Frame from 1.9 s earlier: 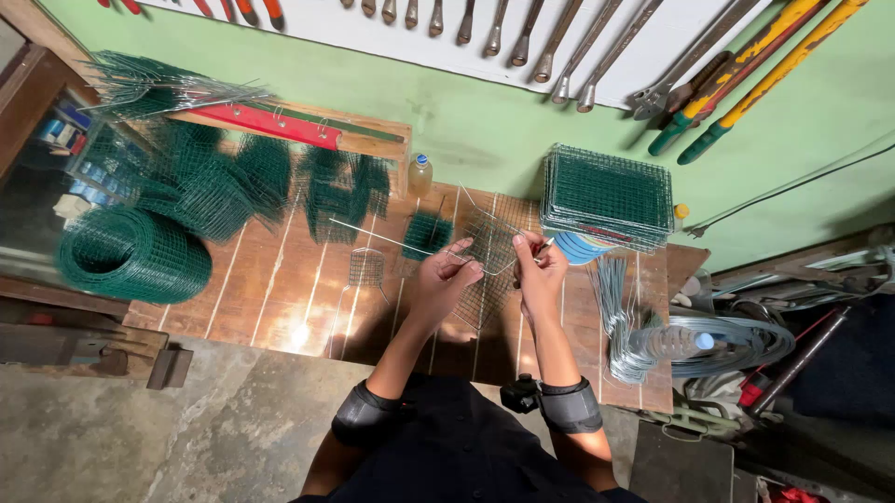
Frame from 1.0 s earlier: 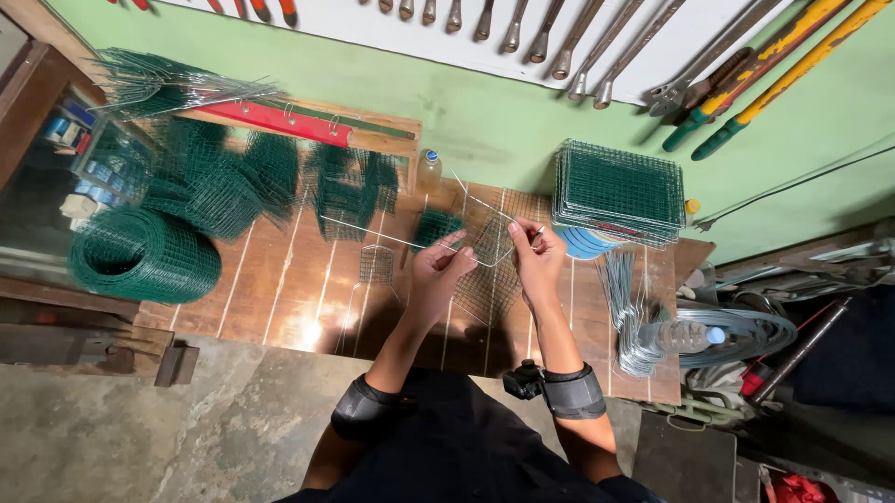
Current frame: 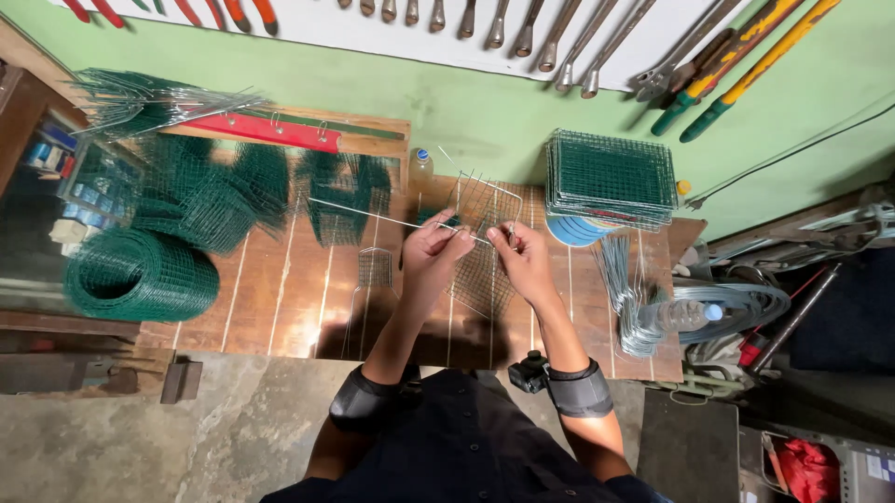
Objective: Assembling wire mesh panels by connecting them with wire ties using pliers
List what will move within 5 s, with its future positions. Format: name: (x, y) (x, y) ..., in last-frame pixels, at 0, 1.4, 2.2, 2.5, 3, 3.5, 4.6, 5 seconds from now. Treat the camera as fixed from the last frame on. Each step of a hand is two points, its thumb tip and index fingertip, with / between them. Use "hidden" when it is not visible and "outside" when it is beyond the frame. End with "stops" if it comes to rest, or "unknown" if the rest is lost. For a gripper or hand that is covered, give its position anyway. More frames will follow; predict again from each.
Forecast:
left hand: (464, 237)/(467, 229) (458, 220)/(452, 206) (456, 225)/(450, 211) (456, 226)/(450, 213) (457, 227)/(451, 213) (461, 229)/(453, 214) (458, 231)/(452, 218) (458, 235)/(452, 223)
right hand: (491, 233)/(493, 242) (492, 235)/(505, 211) (495, 247)/(488, 228) (486, 244)/(485, 231) (491, 236)/(500, 233) (491, 238)/(486, 241) stops

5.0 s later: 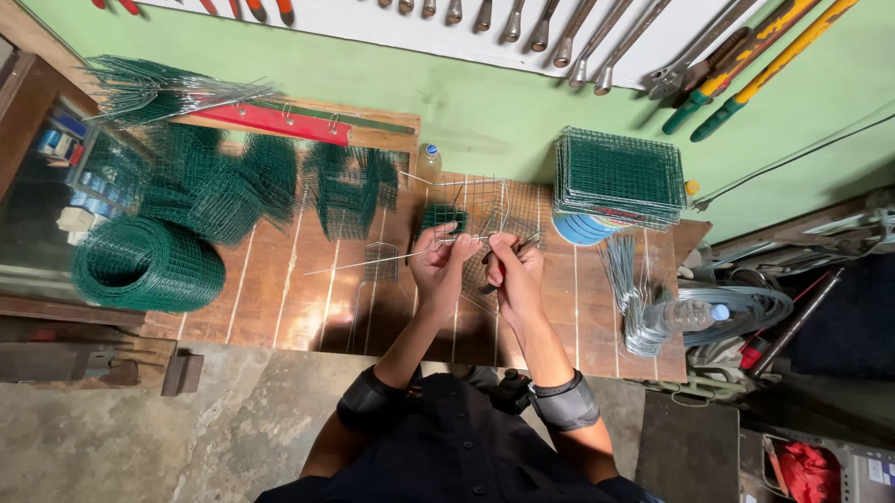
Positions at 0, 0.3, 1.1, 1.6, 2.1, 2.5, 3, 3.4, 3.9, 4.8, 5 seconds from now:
bent wire frame with mesh panel: (464, 211) (462, 212) (462, 209) (459, 210) (450, 208) (445, 209) (449, 213) (461, 222) (441, 216) (450, 235) (448, 230)
red-handled pliers: (508, 260) (507, 261) (501, 258) (498, 256) (486, 251) (480, 242) (484, 243) (509, 233) (485, 242) (475, 277) (477, 275)
left hand: (464, 239)/(458, 226) (462, 238)/(455, 226) (459, 236)/(452, 225) (469, 238)/(455, 222) (460, 233)/(446, 220) (459, 233)/(445, 220) (459, 237)/(449, 225) (464, 241)/(455, 231) (462, 238)/(446, 233) (467, 244)/(453, 250) (465, 243)/(447, 244)
right hand: (496, 239)/(492, 244) (492, 239)/(487, 241) (486, 236)/(485, 238) (484, 238)/(483, 236) (474, 257)/(483, 234) (476, 245)/(475, 231) (479, 245)/(478, 230) (477, 250)/(493, 231) (484, 244)/(479, 243) (484, 246)/(469, 269) (483, 249)/(469, 266)

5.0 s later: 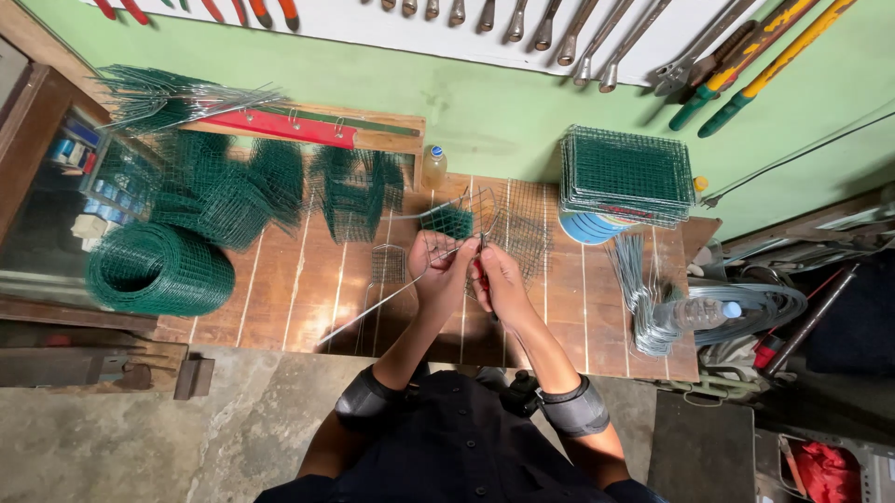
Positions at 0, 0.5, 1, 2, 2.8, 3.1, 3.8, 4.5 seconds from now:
bent wire frame with mesh panel: (452, 229) (454, 230) (452, 231) (459, 257) (454, 230) stops
red-handled pliers: (481, 274) (485, 274) (486, 274) (487, 274) (495, 258) stops
left hand: (470, 242)/(451, 243) (473, 243)/(454, 242) (473, 248)/(452, 245) (481, 254)/(460, 261) (480, 255)/(457, 251) stops
right hand: (488, 248)/(474, 265) (495, 248)/(476, 270) (494, 251)/(474, 266) (495, 259)/(477, 276) (494, 259)/(479, 261) (494, 261)/(496, 264) stops

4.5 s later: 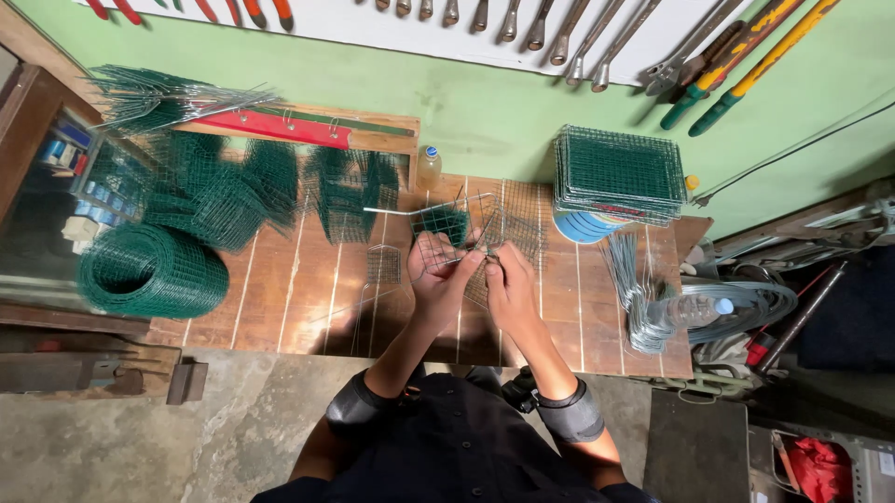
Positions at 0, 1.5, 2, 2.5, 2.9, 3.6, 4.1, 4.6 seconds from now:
bent wire frame with mesh panel: (450, 231) (451, 231) (453, 238) (452, 237) (456, 227) (464, 226) (466, 222) (477, 229)
red-handled pliers: (492, 258) (496, 260) (494, 261) (491, 261) (498, 256) (523, 245) (521, 261) (527, 250)
left hand: (475, 255)/(454, 253) (476, 257)/(454, 246) (478, 261)/(459, 252) (477, 261)/(456, 254) (476, 255)/(453, 245) (479, 251)/(462, 244) (473, 250)/(459, 239) (490, 258)/(476, 242)
right hand: (488, 259)/(489, 262) (491, 261)/(484, 257) (486, 259)/(477, 260) (486, 260)/(475, 258) (490, 261)/(490, 252) (494, 259)/(513, 250) (491, 247)/(521, 237) (522, 235)/(516, 232)

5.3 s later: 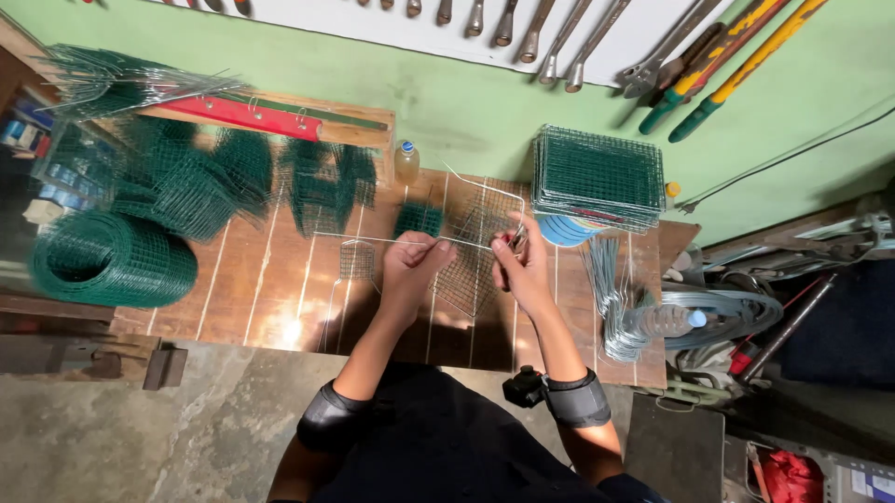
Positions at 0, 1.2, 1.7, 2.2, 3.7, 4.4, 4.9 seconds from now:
bent wire frame with mesh panel: (473, 217) (480, 244) (477, 228) (476, 231) (473, 234) (472, 229) (470, 220)
red-handled pliers: (512, 246) (527, 260) (507, 269) (495, 273) (494, 276) (487, 275) (484, 266)
left hand: (442, 246)/(438, 244) (446, 283)/(465, 215) (456, 276)/(448, 205) (460, 277)/(445, 209) (458, 270)/(448, 217) (461, 273)/(440, 215) (461, 272)/(428, 202)
right hand: (497, 242)/(508, 214) (510, 255)/(510, 261) (485, 265)/(489, 254) (471, 267)/(468, 265) (471, 265)/(469, 265) (470, 258)/(471, 260) (466, 253)/(469, 255)

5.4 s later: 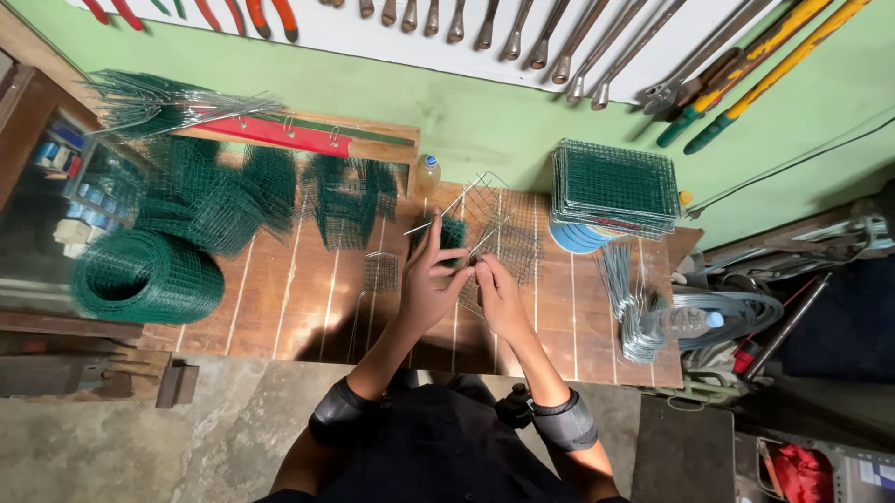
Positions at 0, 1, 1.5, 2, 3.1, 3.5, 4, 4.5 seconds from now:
bent wire frame with mesh panel: (471, 219) (478, 221) (495, 231) (499, 238) stops
red-handled pliers: (481, 265) (476, 262) (486, 272) (492, 275) (505, 271) (505, 281) (499, 286) (498, 287)
left hand: (469, 269)/(437, 210) (466, 263)/(439, 209) (475, 287)/(451, 210) (472, 299)/(459, 217) stops
right hand: (480, 266)/(474, 275) (478, 264)/(470, 259) (484, 274)/(479, 270) (487, 281)/(482, 265) stops

